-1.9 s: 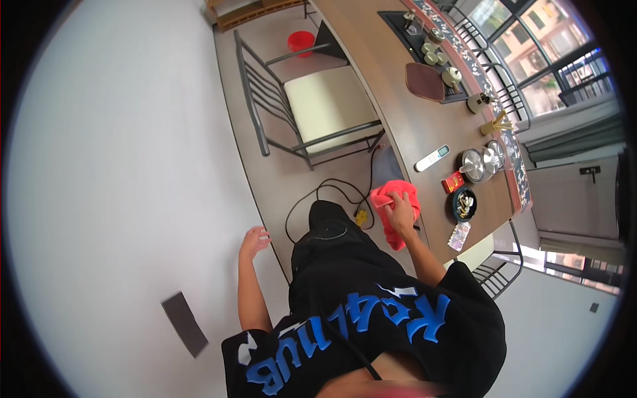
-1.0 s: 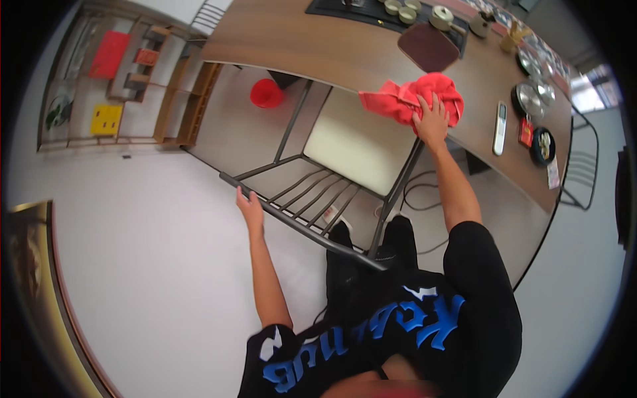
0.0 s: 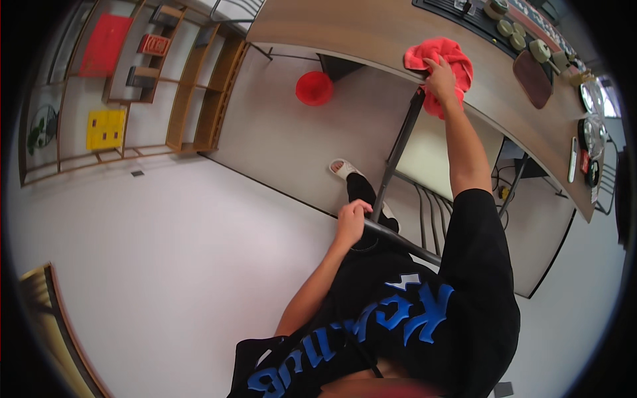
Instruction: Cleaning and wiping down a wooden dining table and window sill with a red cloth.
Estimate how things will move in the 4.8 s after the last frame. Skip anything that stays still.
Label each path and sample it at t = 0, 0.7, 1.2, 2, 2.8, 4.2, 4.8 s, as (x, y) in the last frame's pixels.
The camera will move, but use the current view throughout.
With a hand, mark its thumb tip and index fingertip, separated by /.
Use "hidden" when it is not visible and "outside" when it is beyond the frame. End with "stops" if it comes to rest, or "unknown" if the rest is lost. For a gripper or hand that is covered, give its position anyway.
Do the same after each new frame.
red cloth: (442, 70) (385, 34) (320, 25) (338, 8) (309, 41) (329, 30) (373, 22)
left hand: (357, 206)/(368, 210) (298, 155)/(299, 153) (311, 64)/(312, 60) (333, 2)/outside (332, 47)/(325, 24) (343, 35)/(352, 13) (385, 29)/(393, 17)
right hand: (429, 78)/(425, 59) (376, 41)/(366, 28) (326, 13)/(323, 2) (417, 36)/(421, 26) (412, 34)/(418, 22) (443, 71)/(458, 68) (442, 68)/(456, 66)

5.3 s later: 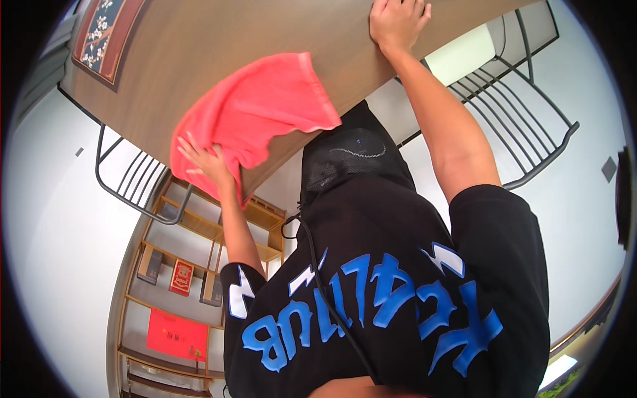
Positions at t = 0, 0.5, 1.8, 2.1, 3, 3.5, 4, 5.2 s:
red cloth: (249, 114) (250, 46) (126, 210) (226, 130) (174, 126) (226, 133) (238, 44) (292, 80)
left hand: (217, 143)/(190, 131) (283, 5)/outside (95, 277)/(81, 256) (213, 162)/(189, 151) (175, 102)/(144, 118) (251, 114)/(207, 108) (292, 33)/(251, 11) (330, 110)/(330, 73)

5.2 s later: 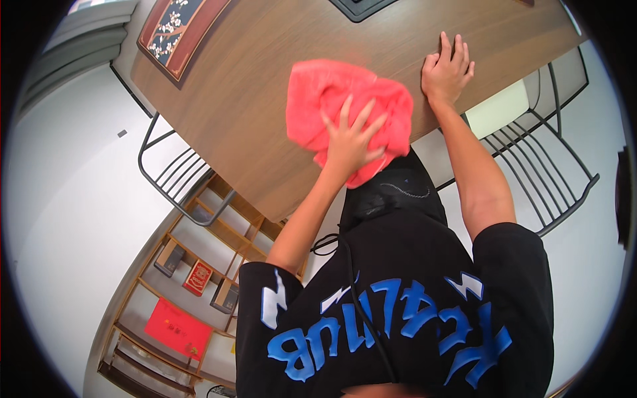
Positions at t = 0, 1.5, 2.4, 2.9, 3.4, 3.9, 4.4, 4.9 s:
red cloth: (348, 117) (272, 181) (318, 165) (255, 76) (315, 170) (261, 59) (382, 118) (308, 48)
left hand: (378, 150)/(383, 117) (295, 181)/(267, 162) (354, 192)/(347, 161) (277, 48)/(236, 48) (356, 173)/(322, 147) (255, 22)/(217, 31) (304, 134)/(284, 117) (264, 174)/(244, 167)
right hand: (435, 53)/(442, 34) (436, 55)/(443, 35) (440, 52)/(446, 32) (437, 52)/(444, 32) (440, 55)/(448, 35) (443, 48)/(450, 28) (395, 112)/(387, 86) (293, 68)/(277, 50)

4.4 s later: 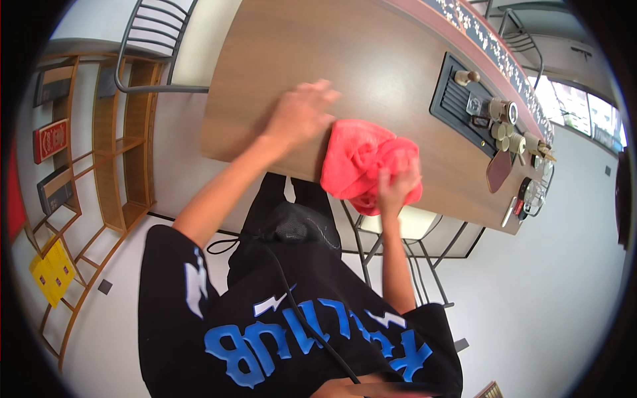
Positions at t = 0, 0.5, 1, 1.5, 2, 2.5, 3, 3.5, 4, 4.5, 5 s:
red cloth: (370, 164) (389, 84) (262, 50) (344, 152) (316, 39) (300, 104) (445, 185) (365, 151) (357, 302) (399, 319) (433, 290)
left hand: (327, 118)/(333, 93) (236, 104)/(235, 79) (242, 108)/(241, 87) (238, 103)/(238, 79) (233, 110)/(233, 86) (218, 102)/(219, 79) (209, 96)/(212, 74) (215, 86)/(218, 67) (263, 118)/(267, 108) (379, 313)/(392, 312) (373, 291)/(373, 287)
right hand: (382, 169)/(398, 153) (361, 77)/(372, 59) (219, 60)/(223, 49) (324, 162)/(323, 147) (288, 30)/(299, 12) (262, 112)/(267, 91) (438, 165)/(448, 161) (335, 130)/(361, 124) (372, 302)/(372, 285) (411, 315)/(417, 315) (451, 288)/(457, 289)

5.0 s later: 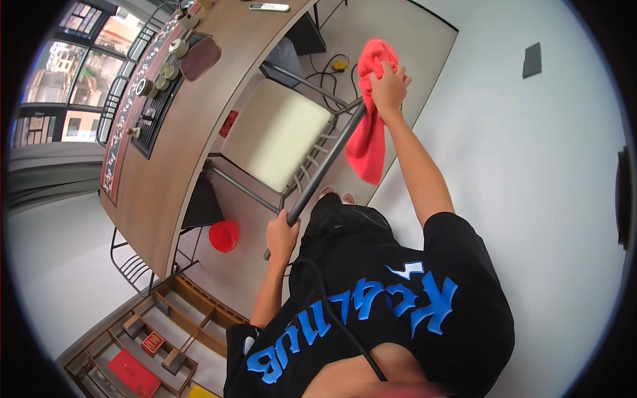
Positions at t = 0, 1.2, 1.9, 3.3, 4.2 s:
red cloth: (372, 109) (411, 29) outside outside outside
left hand: (296, 219)/(288, 218) (394, 24)/(383, 25) outside outside outside
right hand: (372, 76)/(382, 63) (410, 19)/(398, 25) outside outside outside

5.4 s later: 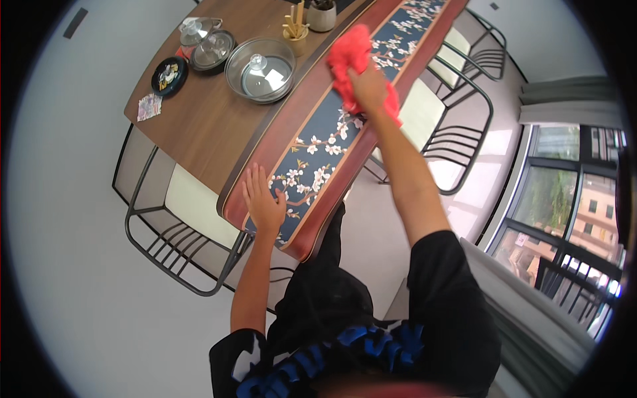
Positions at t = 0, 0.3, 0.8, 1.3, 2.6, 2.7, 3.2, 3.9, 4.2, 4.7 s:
red cloth: (358, 72) (388, 37) (385, 65) (501, 188) (528, 187) (530, 192) (510, 197) (523, 145) (528, 100) (486, 8)
left hand: (275, 191)/(261, 167) (273, 200)/(261, 173) (268, 196)/(258, 168) (289, 162)/(281, 147) (438, 100)/(431, 98) (461, 74)/(454, 73) (456, 60)/(450, 43) (454, 68)/(444, 63) (481, 65)/(478, 66) (491, 42)/(485, 39)
right hand: (348, 69)/(368, 61) (377, 36)/(397, 31) (381, 68)/(395, 56) (511, 183)/(499, 178) (536, 191)/(528, 188) (538, 194)/(531, 191) (515, 193)/(512, 197) (526, 141)/(521, 141) (529, 101)/(525, 101) (487, 5)/(482, 3)

